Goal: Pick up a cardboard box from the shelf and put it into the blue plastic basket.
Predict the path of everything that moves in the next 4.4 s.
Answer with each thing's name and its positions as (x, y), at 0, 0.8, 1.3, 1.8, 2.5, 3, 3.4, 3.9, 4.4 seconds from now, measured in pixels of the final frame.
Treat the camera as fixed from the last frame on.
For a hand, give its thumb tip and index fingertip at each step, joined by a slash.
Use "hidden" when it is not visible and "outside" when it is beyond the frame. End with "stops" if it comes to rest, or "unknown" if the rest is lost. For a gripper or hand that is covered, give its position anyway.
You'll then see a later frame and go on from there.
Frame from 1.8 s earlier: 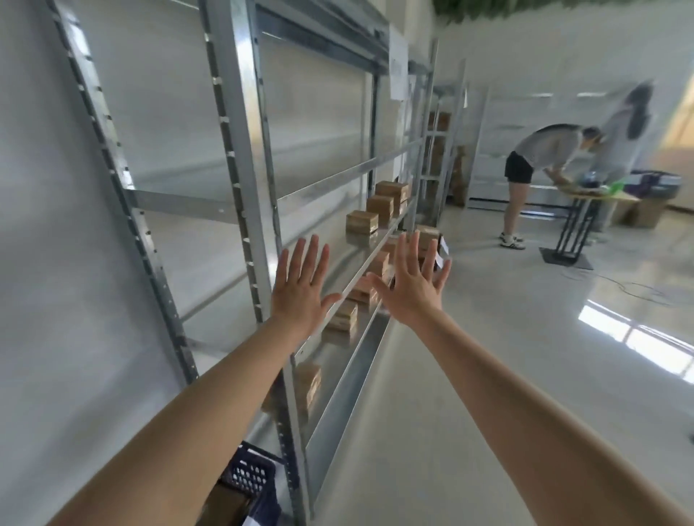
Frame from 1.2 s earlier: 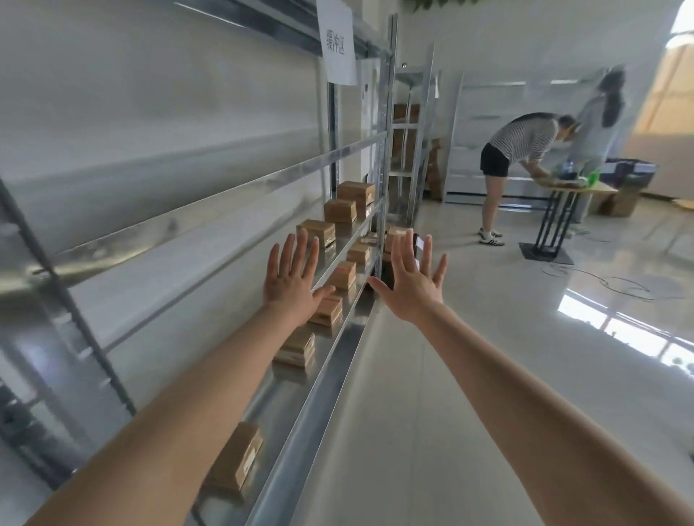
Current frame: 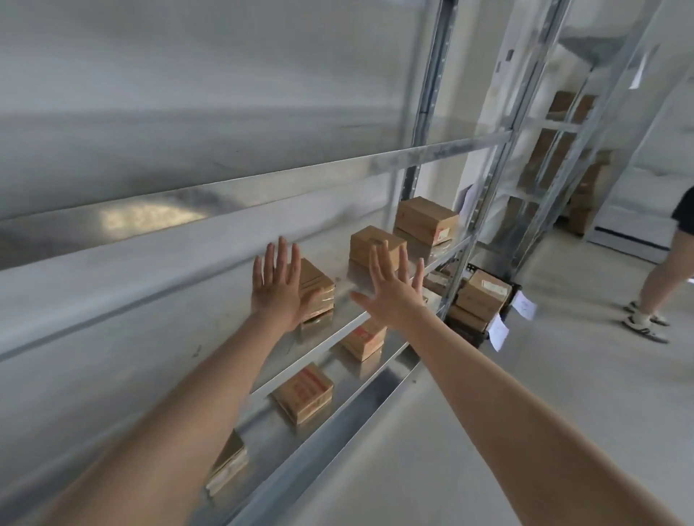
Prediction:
small taped cardboard box with shipping label: (313, 287) (313, 287) (309, 277) (306, 268) (315, 270) (315, 267) (319, 272) (311, 257) (251, 282)
left hand: (320, 283)/(291, 242) (283, 277)/(301, 291) (290, 265)/(313, 271) (310, 291)/(299, 277) (305, 235)/(291, 271) (314, 264)/(301, 266) (308, 244)/(318, 262) (317, 258)/(284, 261) (254, 288)/(230, 283)
right hand: (347, 288)/(373, 245) (329, 273)/(327, 275) (328, 260)/(314, 273) (327, 284)/(317, 268) (327, 240)/(321, 256) (335, 270)/(317, 265) (330, 246)/(324, 264) (329, 261)/(330, 253) (270, 284)/(259, 268)

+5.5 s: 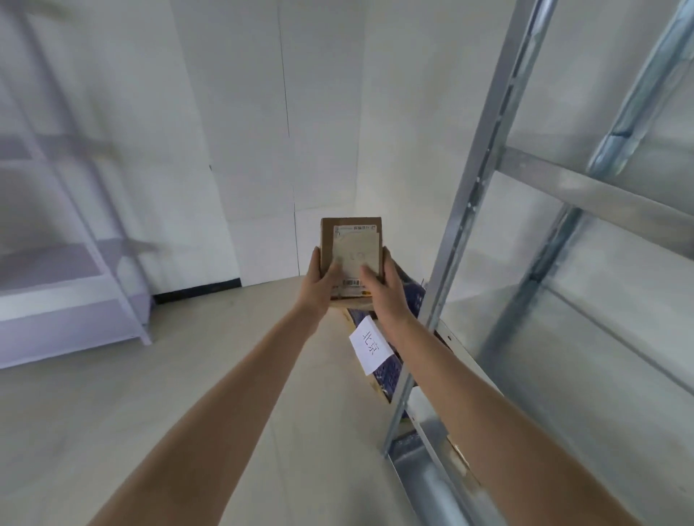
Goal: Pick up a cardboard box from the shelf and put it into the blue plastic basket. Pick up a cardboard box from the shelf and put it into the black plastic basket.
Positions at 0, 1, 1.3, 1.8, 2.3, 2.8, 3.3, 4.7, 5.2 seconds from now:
small taped cardboard box with shipping label: (351, 259) (398, 208) (422, 224) (418, 258) (405, 305) (407, 312) (406, 309) (398, 303) (398, 303)
left hand: (339, 262)/(340, 252) (392, 212)/(393, 209) (420, 229)/(419, 230) (413, 261)/(418, 259) (403, 306)/(403, 302) (404, 314)/(404, 309) (403, 311)/(405, 300) (381, 331)/(397, 324) (342, 311)/(365, 305)
right hand: (360, 267)/(365, 248) (401, 215)/(409, 213) (425, 233)/(433, 232) (416, 269)/(430, 280) (405, 309)/(411, 319) (405, 316)/(412, 325) (407, 312)/(417, 326) (380, 336)/(402, 347) (336, 330)/(355, 350)

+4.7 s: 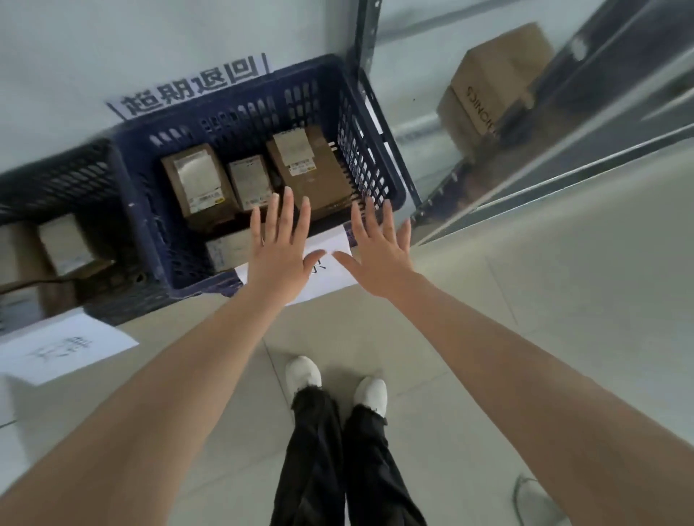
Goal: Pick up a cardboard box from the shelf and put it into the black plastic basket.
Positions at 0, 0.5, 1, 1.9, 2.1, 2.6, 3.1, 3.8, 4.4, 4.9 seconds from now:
left hand: (322, 247)/(298, 203) (396, 387)/(389, 304) unknown
right hand: (334, 249)/(357, 205) (471, 403)/(522, 338) unknown

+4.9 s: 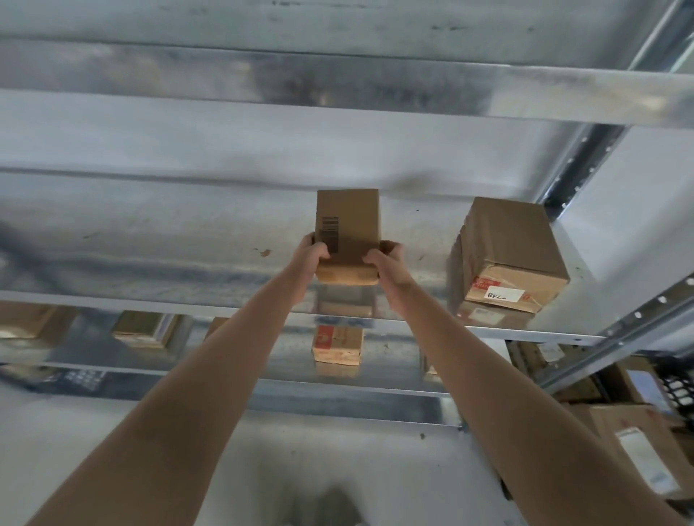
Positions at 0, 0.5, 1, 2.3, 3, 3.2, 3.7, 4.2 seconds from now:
medium cardboard box with printed barcode: (347, 235) (345, 236) (339, 244) (320, 217) outside outside outside outside
left hand: (331, 260)/(329, 245) (319, 196)/(337, 224) (315, 188)/(319, 226) (304, 219)/(309, 209) outside outside outside outside
right hand: (362, 261)/(374, 248) (365, 220)/(385, 231) (359, 193)/(365, 231) (332, 224)/(335, 212) outside outside outside outside

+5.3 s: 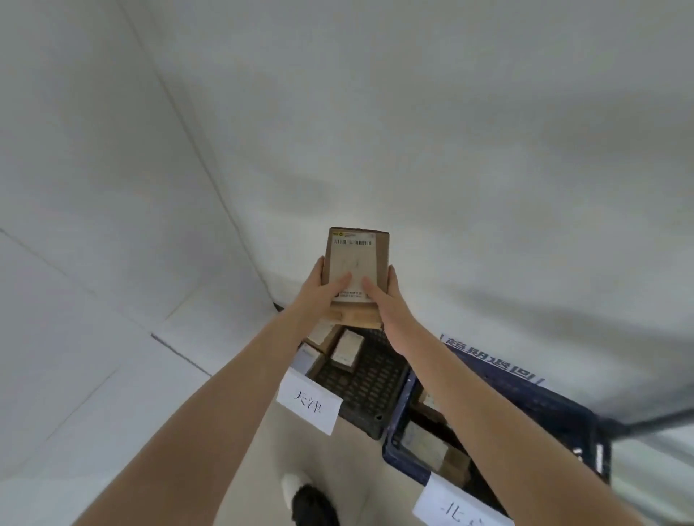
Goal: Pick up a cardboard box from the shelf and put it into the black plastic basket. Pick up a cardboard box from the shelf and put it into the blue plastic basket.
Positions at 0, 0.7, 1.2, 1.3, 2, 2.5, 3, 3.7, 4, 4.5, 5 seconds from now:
medium cardboard box with printed barcode: (356, 275) (364, 313) (375, 356) (377, 359) (379, 362) (380, 361) (377, 358) (377, 358) hidden hidden hidden
left hand: (352, 275)/(343, 262) (363, 309)/(357, 304) (372, 357)/(368, 347) (373, 361)/(370, 352) (375, 364)/(370, 355) (372, 364)/(365, 344) (361, 362)/(360, 337) (370, 396)/(377, 361) (432, 369)/(443, 319) (613, 427)/(683, 290) unknown
right hand: (359, 278)/(370, 264) (364, 313)/(386, 315) (375, 362)/(388, 360) (376, 364)/(390, 363) (378, 366)/(392, 367) (380, 366)/(396, 367) (368, 363)/(387, 352) (398, 417)/(429, 405) (467, 400)/(521, 385) outside unknown

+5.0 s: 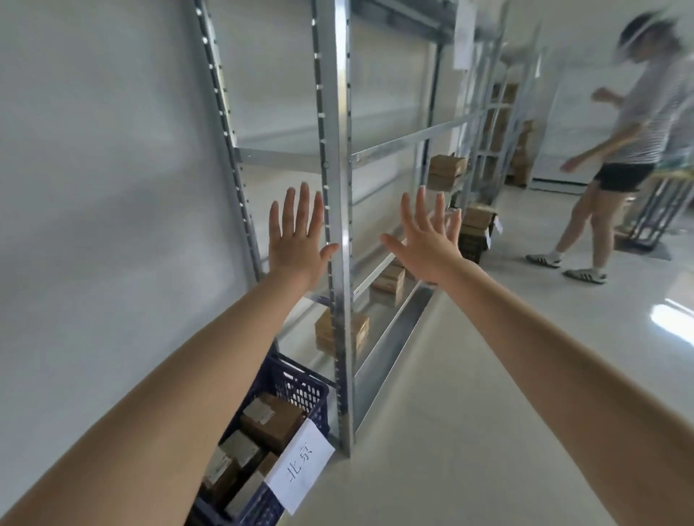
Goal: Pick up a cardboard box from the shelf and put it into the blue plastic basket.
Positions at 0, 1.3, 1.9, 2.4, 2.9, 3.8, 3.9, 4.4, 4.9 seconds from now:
left hand: (339, 236)/(316, 190) (516, 149)/(509, 123) (510, 140)/(503, 121) (507, 134)/(502, 119) (494, 138)/(487, 125) (450, 156)/(441, 164) (444, 162)/(435, 174) (453, 153)/(451, 159) (458, 163)/(455, 161)
right hand: (378, 235)/(402, 194) (544, 152)/(559, 133) (531, 137)/(539, 122) (522, 131)/(528, 120) (505, 134)/(506, 124) (462, 153)/(458, 156) (461, 152)/(455, 159) (463, 146)/(450, 159) (460, 163)/(455, 163)

